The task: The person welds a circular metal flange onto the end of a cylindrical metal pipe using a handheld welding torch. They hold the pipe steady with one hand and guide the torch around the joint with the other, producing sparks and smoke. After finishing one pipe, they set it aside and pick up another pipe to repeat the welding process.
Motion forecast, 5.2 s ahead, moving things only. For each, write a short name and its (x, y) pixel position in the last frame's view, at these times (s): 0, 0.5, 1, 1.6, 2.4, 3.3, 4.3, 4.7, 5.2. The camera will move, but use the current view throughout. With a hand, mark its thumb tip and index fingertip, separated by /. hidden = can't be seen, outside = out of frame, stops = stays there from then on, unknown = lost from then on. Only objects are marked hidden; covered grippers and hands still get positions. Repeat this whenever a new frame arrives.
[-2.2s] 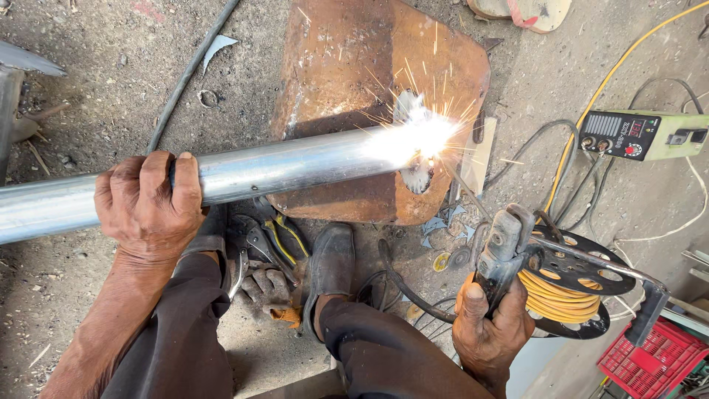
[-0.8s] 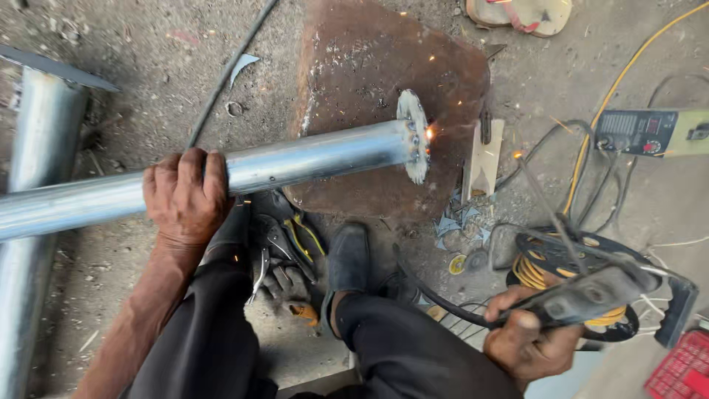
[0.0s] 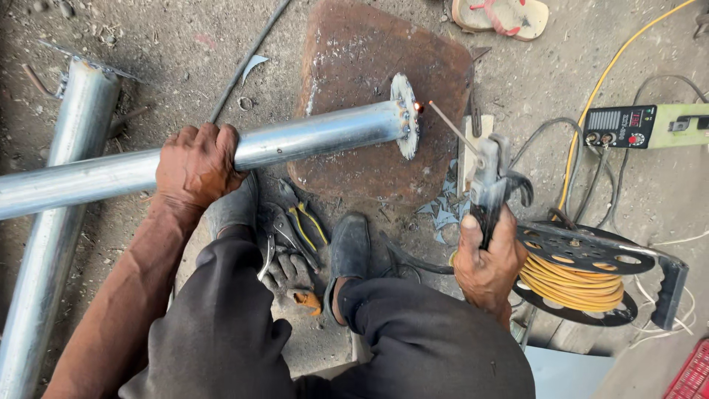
galvanized pipe with flanges: (188, 162) (190, 163) (190, 162) (185, 161) (160, 116) (262, 203) (265, 213) (279, 197) (243, 163)
welding electrode holder: (487, 194) (477, 185) (477, 184) (534, 226) (616, 315) (545, 293) (553, 285) (553, 276) (566, 291)
left hand: (255, 161)/(236, 123) (248, 165)/(232, 118) (244, 159)/(235, 119) (255, 164)/(235, 120) (245, 130)/(212, 57) (284, 219)/(313, 181) (301, 233)/(315, 186) (316, 220)/(342, 164) (300, 189)/(301, 125)
right hand: (467, 215)/(493, 196) (461, 210)/(486, 192) (459, 209)/(483, 192) (505, 247)/(519, 226) (584, 316)/(586, 299) (527, 290)/(548, 284) (532, 285)/(546, 274) (535, 277)/(546, 264) (538, 292)/(542, 281)

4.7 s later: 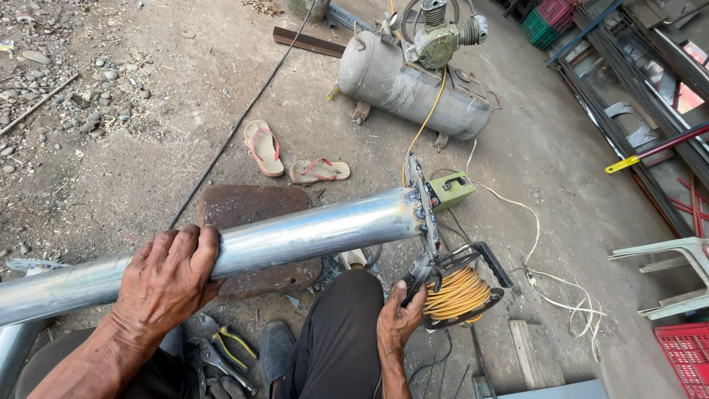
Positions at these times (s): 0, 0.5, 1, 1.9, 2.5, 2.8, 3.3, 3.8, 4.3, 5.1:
galvanized pipe with flanges: (183, 262) (158, 256) (138, 284) (135, 309) (139, 310) (140, 302) (140, 303) (140, 307) (139, 301) (138, 309)
welding electrode holder: (415, 279) (424, 281) (429, 274) (350, 252) (344, 253) (343, 251) (345, 249) (343, 250) (342, 249) (345, 255)
left hand: (216, 281)/(212, 225) (202, 268)/(190, 223) (186, 279)/(168, 241) (170, 312)/(163, 272) (169, 315)/(162, 278) (162, 290)/(163, 275) (169, 297)/(163, 271) (172, 309)/(164, 273) (162, 290)/(162, 271) (170, 318)/(162, 277)
right hand: (400, 282)/(412, 277) (406, 290)/(413, 287) (409, 290)/(418, 288) (339, 267)/(353, 257) (335, 268)/(352, 260) (334, 268)/(351, 258) (335, 266)/(352, 256) (332, 264)/(345, 259) (332, 265)/(349, 258) (334, 270)/(350, 262)

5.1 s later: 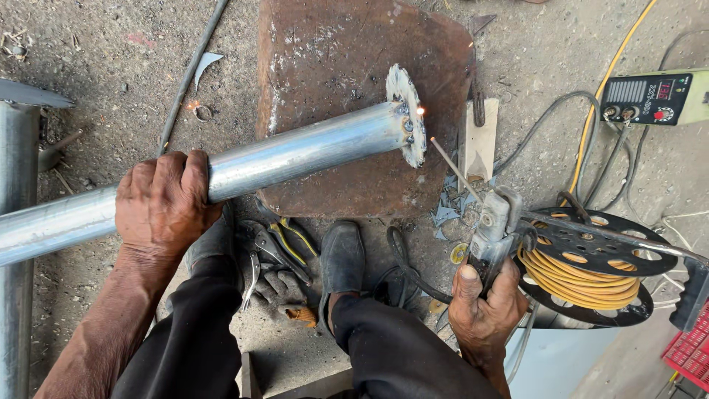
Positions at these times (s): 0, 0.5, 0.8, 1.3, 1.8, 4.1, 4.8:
galvanized pipe with flanges: (172, 191) (172, 191) (171, 192) (172, 192) (170, 193) (241, 148) (241, 162)
left hand: (216, 203)/(202, 150) (216, 197)/(203, 149) (215, 199)/(200, 154) (217, 201)/(203, 151) (219, 206)/(202, 152) (264, 130)/(260, 112) (277, 144)/(272, 130)

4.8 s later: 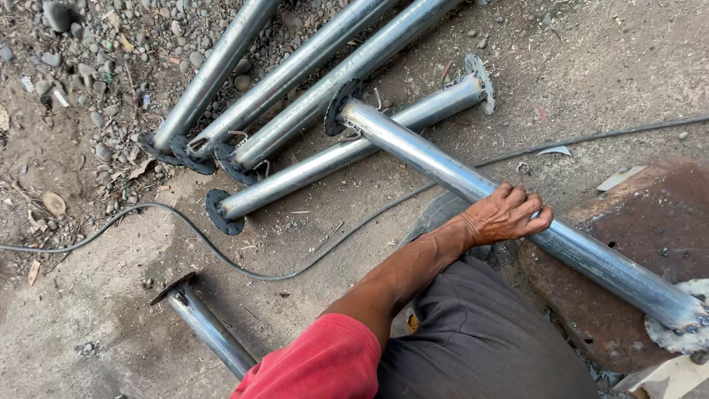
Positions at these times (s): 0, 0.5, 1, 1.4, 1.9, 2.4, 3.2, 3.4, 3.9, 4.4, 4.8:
galvanized pipe with flanges: (501, 205) (489, 199) (632, 47) hidden (528, 84) (543, 106) (522, 98) (511, 106) outside outside outside
left hand: (537, 218)/(551, 209) (492, 200)/(516, 185) unknown

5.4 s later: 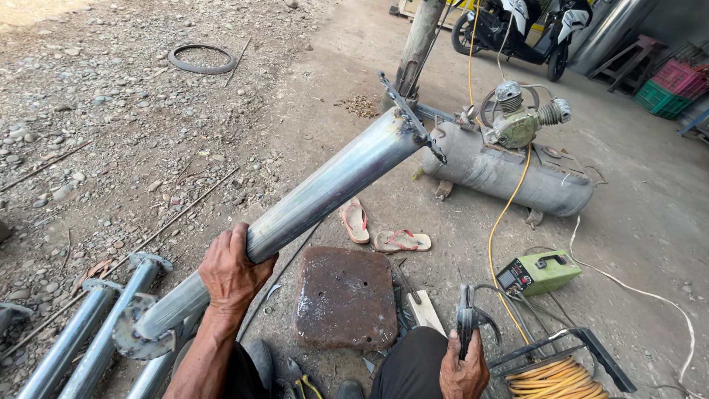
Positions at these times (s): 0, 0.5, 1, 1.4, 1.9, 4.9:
galvanized pipe with flanges: (271, 233) (259, 246) (255, 264) (243, 276) (247, 286) outside
welding electrode holder: (465, 321) (473, 328) (482, 335) (481, 334) (484, 334) hidden
left hand: (271, 247)/(245, 225) (267, 258)/(250, 236) (275, 273)/(258, 253) (265, 283)/(252, 260) (274, 296)/(260, 268) outside
right hand: (453, 332)/(475, 328) (460, 340)/(482, 337) (465, 344)/(490, 341) stops

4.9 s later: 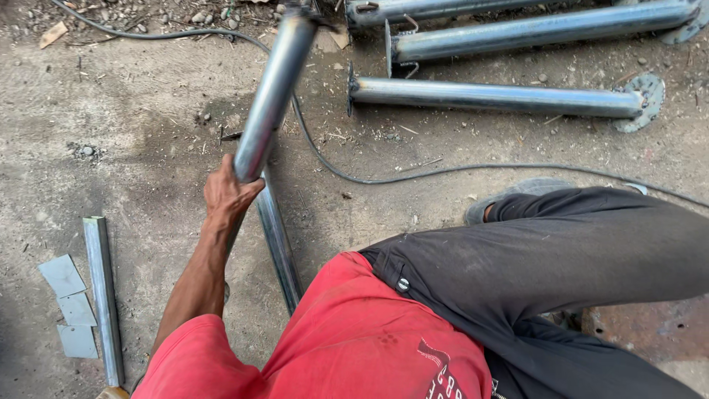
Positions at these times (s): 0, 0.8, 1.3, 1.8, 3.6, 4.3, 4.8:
galvanized pipe with flanges: (255, 144) (227, 233) (228, 226) (228, 226) hidden hidden hidden
galvanized pipe with flanges: (496, 98) (496, 98) (496, 98) (500, 91) (573, 124) (616, 143) (601, 128)
left hand: (264, 178)/(238, 151) (249, 232)/(226, 232) (253, 233)/(226, 250) (477, 129)/(508, 72) (549, 139)/(590, 137) (583, 168)/(613, 152) (573, 163)/(591, 142)

